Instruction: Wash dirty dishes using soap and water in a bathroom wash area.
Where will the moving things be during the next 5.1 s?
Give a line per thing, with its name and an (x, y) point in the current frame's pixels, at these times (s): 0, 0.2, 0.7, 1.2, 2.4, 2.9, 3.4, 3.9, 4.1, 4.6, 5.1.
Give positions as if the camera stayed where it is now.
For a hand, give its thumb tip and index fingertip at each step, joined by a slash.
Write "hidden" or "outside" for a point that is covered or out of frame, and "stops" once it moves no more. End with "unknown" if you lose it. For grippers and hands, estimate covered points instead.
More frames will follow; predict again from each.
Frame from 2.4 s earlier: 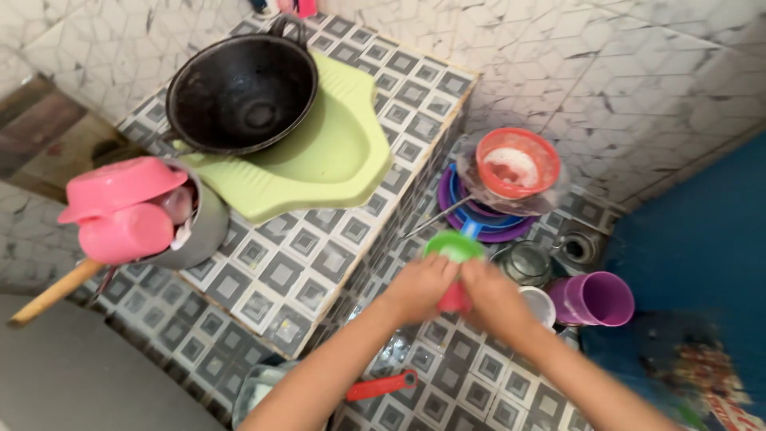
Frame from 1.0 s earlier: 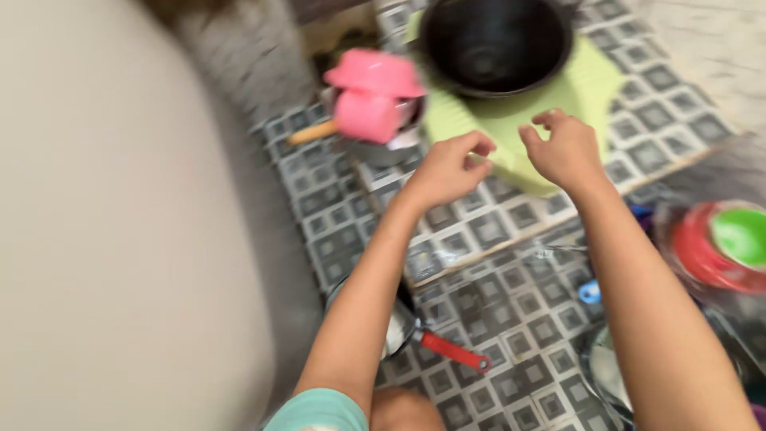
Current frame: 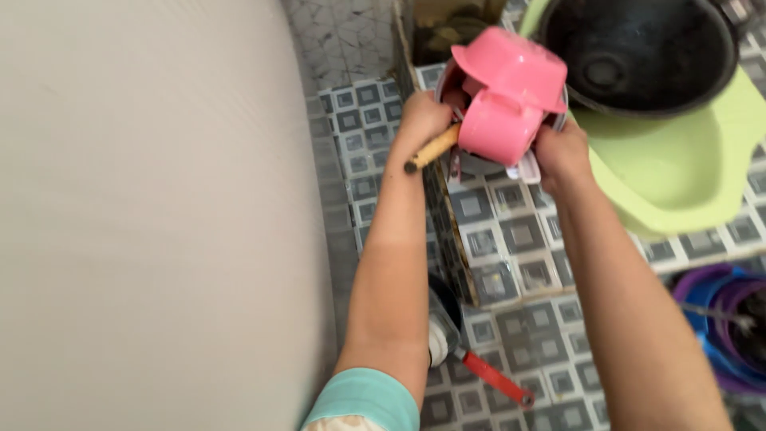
metal pot filled with pink bowl, mug and utensils: (503, 105) (584, 132) (741, 430) (666, 413) (633, 376) stops
red-handled pan holding clear container and blender part: (440, 326) (440, 326) (440, 326) (440, 326) (440, 326) (420, 319) (425, 332) (556, 322) (613, 311) (584, 278) (622, 296)
left hand: (456, 103)/(460, 104) (518, 122)/(521, 124) (658, 371)/(655, 366) (606, 375)/(614, 368) (464, 250)/(459, 247) (395, 267)/(382, 269) (401, 286)/(388, 267) (507, 229)/(508, 226) (546, 220)/(545, 205) (534, 217)/(526, 197) (624, 241)/(612, 195)
right hand: (528, 117)/(528, 106) (606, 149)/(602, 137) outside outside (523, 320)/(524, 309) (443, 358)/(454, 340) (455, 368)/(462, 356) (589, 382)/(600, 364) (655, 371)/(665, 355) (634, 331)/(639, 322) (730, 396)/outside

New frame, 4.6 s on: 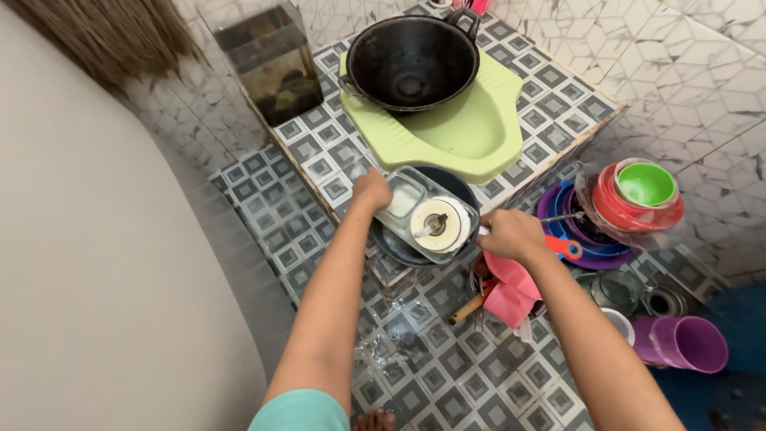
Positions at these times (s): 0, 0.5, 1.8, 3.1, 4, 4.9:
red-handled pan holding clear container and blender part: (426, 217) (433, 211) (454, 216) stops
left hand: (384, 189)/(373, 176) (421, 173)/(398, 143) (622, 259)/(607, 237) outside/(764, 129) (623, 200)/(639, 171) (641, 204)/(670, 184)
right hand: (475, 239)/(480, 230) (532, 249)/(550, 196) outside outside outside outside

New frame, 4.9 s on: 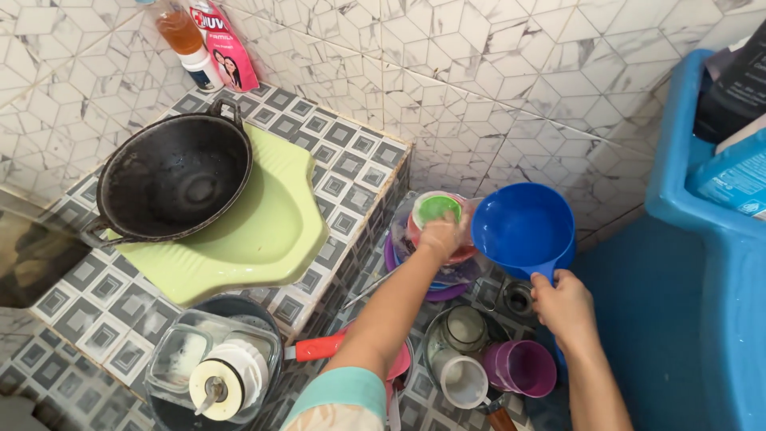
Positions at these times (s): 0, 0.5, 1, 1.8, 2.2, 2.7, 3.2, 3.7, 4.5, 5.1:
stack of small green and pink bowls: (437, 212) (438, 213) (434, 215) (425, 217) (440, 220) (440, 220) (373, 166) (330, 178) stops
blue water dipper: (523, 231) (546, 228) (441, 185) (473, 185) (548, 217) (534, 224) (516, 222) (500, 218) (532, 236) (516, 244)
translucent red plastic bowl: (448, 235) (448, 235) (448, 235) (448, 235) (448, 235) (448, 235) (448, 235) (448, 235) (417, 227) (351, 133)
left hand: (450, 235)/(465, 209) (468, 236)/(469, 219) (471, 266)/(464, 243) (456, 250)/(466, 243) (449, 239)/(464, 216) (431, 237)/(446, 223) (387, 194)/(392, 181) (411, 247)/(424, 220) (400, 226)/(409, 213) (314, 145)/(326, 135)
right hand: (534, 274)/(535, 283) (552, 278)/(552, 286) (465, 222)/(463, 234) (490, 228)/(486, 235) (547, 260)/(542, 265) (541, 271)/(537, 277) (526, 268)/(521, 275) (512, 265)/(510, 271) (544, 287)/(540, 294) (529, 294)/(524, 301)

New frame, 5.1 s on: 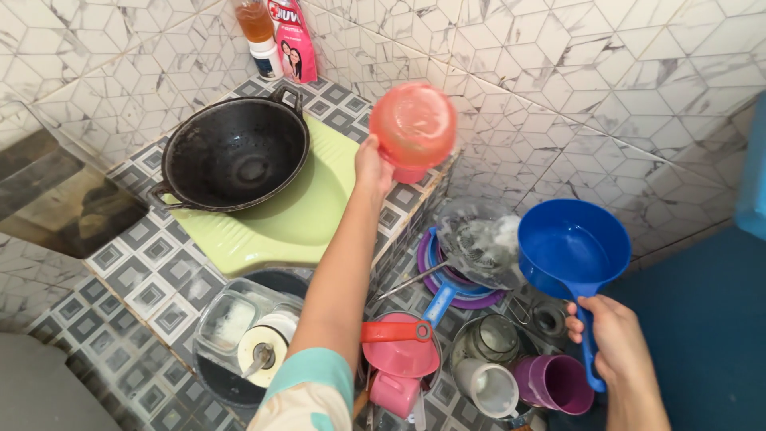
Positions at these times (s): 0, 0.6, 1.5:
blue water dipper: (573, 248) (563, 237) (583, 206)
translucent red plastic bowl: (413, 125) (407, 150) (407, 150)
clear glass plate: (480, 244) (480, 244) (502, 242)
left hand: (376, 132)/(388, 124) (415, 164)/(405, 150) (478, 252)/(480, 249)
right hand: (582, 298)/(576, 305) (574, 285)/(569, 291) (589, 259)/(580, 271)

